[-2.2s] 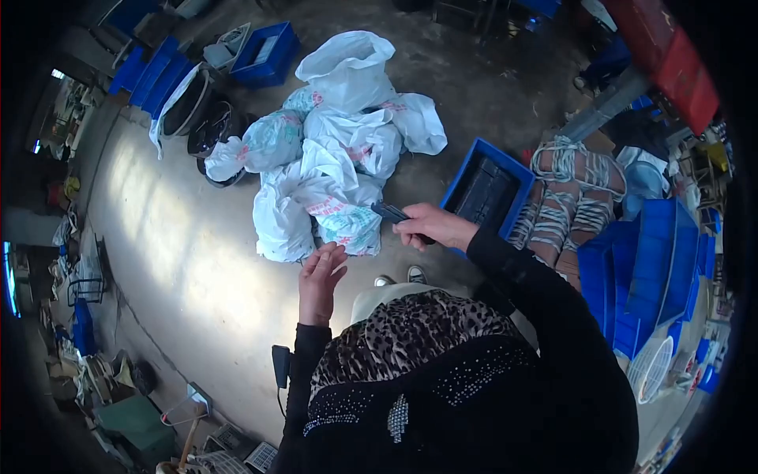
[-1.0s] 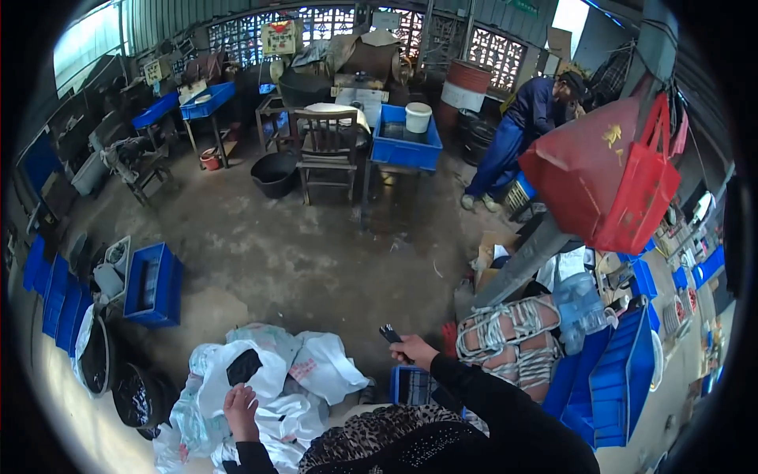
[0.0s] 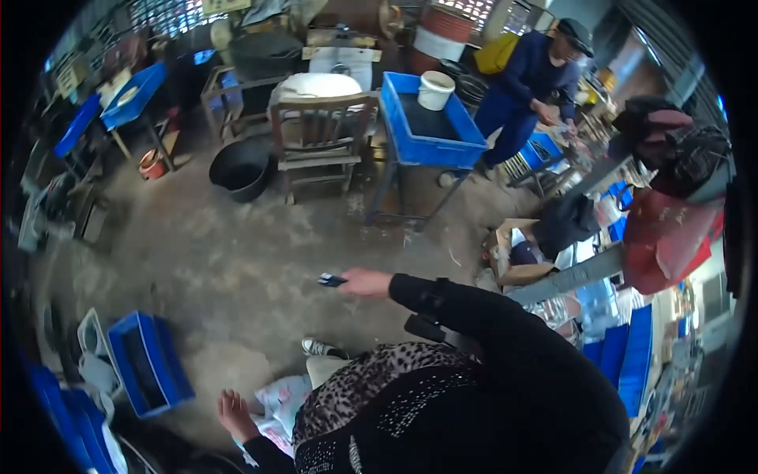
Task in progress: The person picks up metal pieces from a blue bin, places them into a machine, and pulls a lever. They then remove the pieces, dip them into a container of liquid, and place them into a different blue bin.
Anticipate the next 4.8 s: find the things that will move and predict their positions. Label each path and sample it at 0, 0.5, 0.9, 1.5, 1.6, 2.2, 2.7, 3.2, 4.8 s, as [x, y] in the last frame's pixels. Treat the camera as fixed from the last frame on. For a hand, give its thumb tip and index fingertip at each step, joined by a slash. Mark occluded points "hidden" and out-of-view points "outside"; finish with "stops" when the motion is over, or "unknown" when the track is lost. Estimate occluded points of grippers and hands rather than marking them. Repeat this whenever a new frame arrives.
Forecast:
bunch of dark flat metal pieces: [334, 281] [189, 227] [109, 274] [112, 335] [116, 315] stops
left hand: [222, 397]/[223, 389] [144, 360]/[140, 360] [200, 431]/[227, 454] [175, 335]/[189, 353] [173, 318]/[187, 333] [160, 279]/[179, 295] [174, 289]/[195, 305] [176, 305]/[199, 320] [183, 293]/[198, 304]
right hand: [342, 291]/[352, 291] [194, 235]/[195, 236] [115, 275]/[114, 271] [115, 331]/[115, 327] [119, 319]/[118, 315] [117, 308]/[116, 307] stops

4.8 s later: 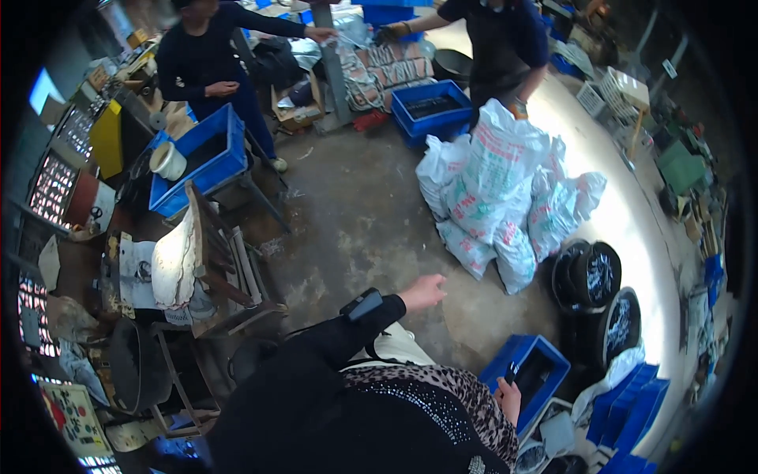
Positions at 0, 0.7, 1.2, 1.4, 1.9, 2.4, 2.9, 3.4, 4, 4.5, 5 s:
bunch of dark flat metal pieces: [510, 374] [503, 360] [506, 370] [506, 365] [504, 364] [501, 363] [501, 361] [499, 359] [497, 356] [489, 383] [479, 409]
left hand: [443, 289]/[443, 275] [437, 285]/[437, 278] [451, 293]/[451, 286] [449, 292]/[449, 285] [446, 293]/[445, 286] [442, 291]/[441, 285] [437, 290]/[437, 285] [449, 293]/[448, 289] [432, 289]/[431, 284] [454, 301]/[454, 295] [464, 327]/[463, 324]
right hand: [501, 375]/[500, 377] [495, 363]/[496, 366] [497, 374]/[496, 376] [498, 370]/[497, 373] [497, 369]/[496, 372] [492, 365]/[492, 368] [492, 365]/[491, 367] [486, 382]/[485, 373] [489, 366]/[486, 360] [488, 381]/[482, 379] [474, 411]/[468, 408]

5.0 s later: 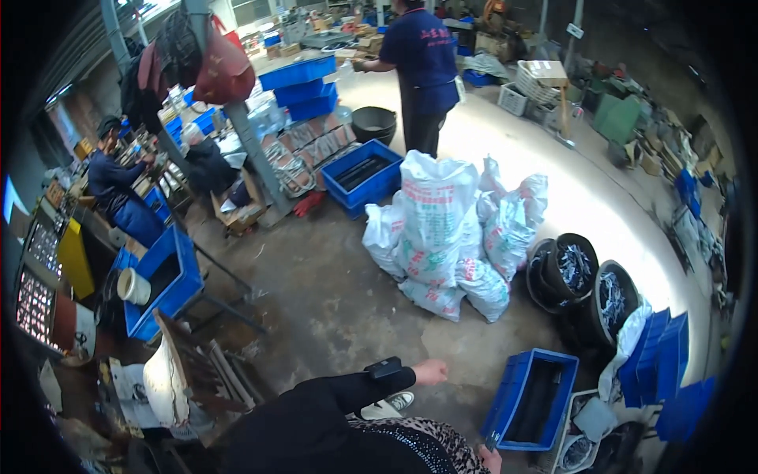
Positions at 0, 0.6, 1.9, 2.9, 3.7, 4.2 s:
bunch of dark flat metal pieces: [491, 442] outside hidden hidden hidden hidden
left hand: [446, 378]/[444, 376] [488, 449]/[489, 445] outside unknown
right hand: [486, 445]/[480, 444] outside unknown

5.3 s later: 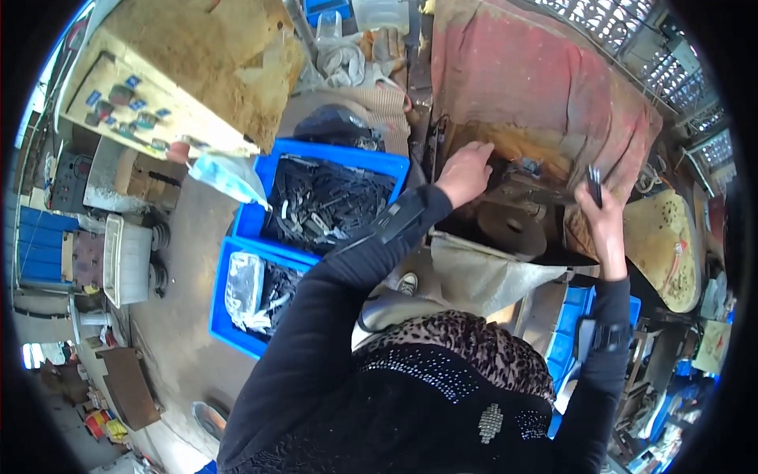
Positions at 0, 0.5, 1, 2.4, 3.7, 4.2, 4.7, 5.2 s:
bunch of dark flat metal pieces: [595, 186] [536, 306] [556, 290] [586, 268] [561, 246] [559, 255] [557, 254] [564, 269]
rusty hinged clamp plate with lever handle: [542, 190] [522, 240] stops
single flat metal blade blank: hidden hidden hidden hidden hidden hidden [356, 227] [345, 188]
left hand: [488, 169]/[488, 145] [482, 203]/[478, 198] [469, 202]/[463, 200] [518, 256]/[518, 248] [331, 215]/[332, 210] [351, 218]/[348, 214] [361, 232]/[360, 230] [336, 207]/[342, 200]
right hand: [580, 192]/[576, 195] [521, 307]/[525, 299] [546, 300]/[540, 295] [584, 272]/[582, 251] [557, 250]/[554, 242] [556, 262]/[555, 255] [552, 265]/[550, 261] [557, 277]/[554, 272]

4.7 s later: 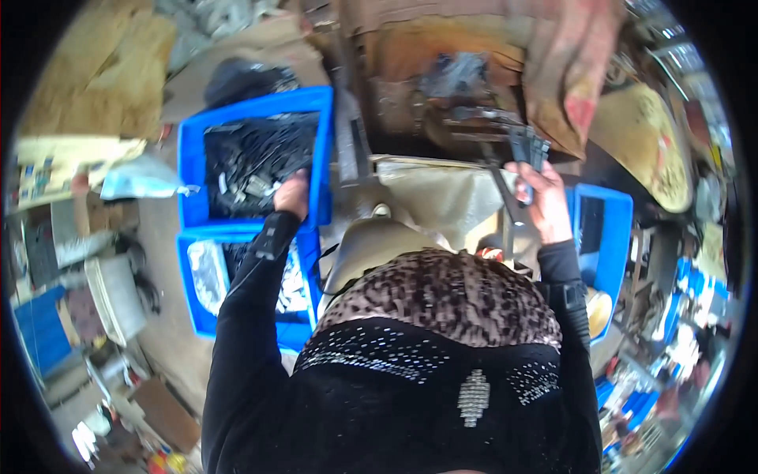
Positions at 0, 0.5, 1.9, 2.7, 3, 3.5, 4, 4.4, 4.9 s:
bunch of dark flat metal pieces: [528, 154] [540, 170] [520, 194] outside outside [522, 77] [557, 149] [540, 158] [517, 155]
rusty hinged clamp plate with lever handle: [488, 148] [488, 148] [493, 132] [450, 66] [450, 63] [476, 63] stops
single flat metal blade blank: [300, 175] [268, 140] [430, 82] hidden hidden hidden hidden hidden hidden
left hand: [307, 180]/[306, 178] [264, 163]/[269, 154] [410, 103]/[423, 81] [401, 120]/[414, 99] [402, 121]/[415, 101] [396, 118]/[407, 97] [516, 138]/[520, 132] [516, 139]/[525, 137] [496, 141]/[499, 139]
right hand: [524, 167]/[521, 164] [534, 180]/[530, 175] [507, 200]/[514, 183] outside outside [512, 102]/[511, 98] [552, 160]/[544, 148] [532, 167]/[522, 154] [519, 158]/[504, 152]

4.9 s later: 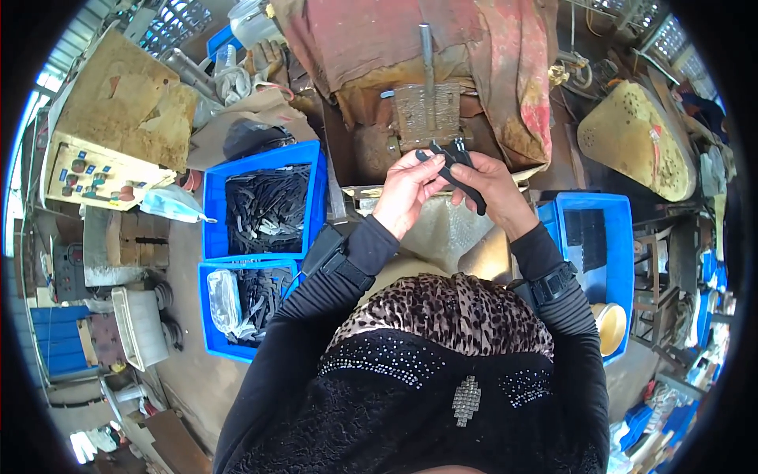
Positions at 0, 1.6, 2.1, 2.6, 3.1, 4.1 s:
bunch of dark flat metal pieces: [457, 166] [431, 149] [473, 124] [481, 130] [465, 148] [426, 20]
single flat metal blade blank: hidden hidden hidden hidden [270, 229] [379, 140]
left hand: [436, 158]/[439, 156] [386, 169]/[393, 159] [258, 251]/[260, 250] [289, 231]/[291, 227] [272, 238]/[272, 233] [366, 163]/[379, 150]
right hand: [456, 167]/[446, 167] [443, 162]/[439, 163] [470, 129]/[466, 128] [476, 138]/[473, 137] [463, 152]/[456, 142] [418, 29]/[427, 22]

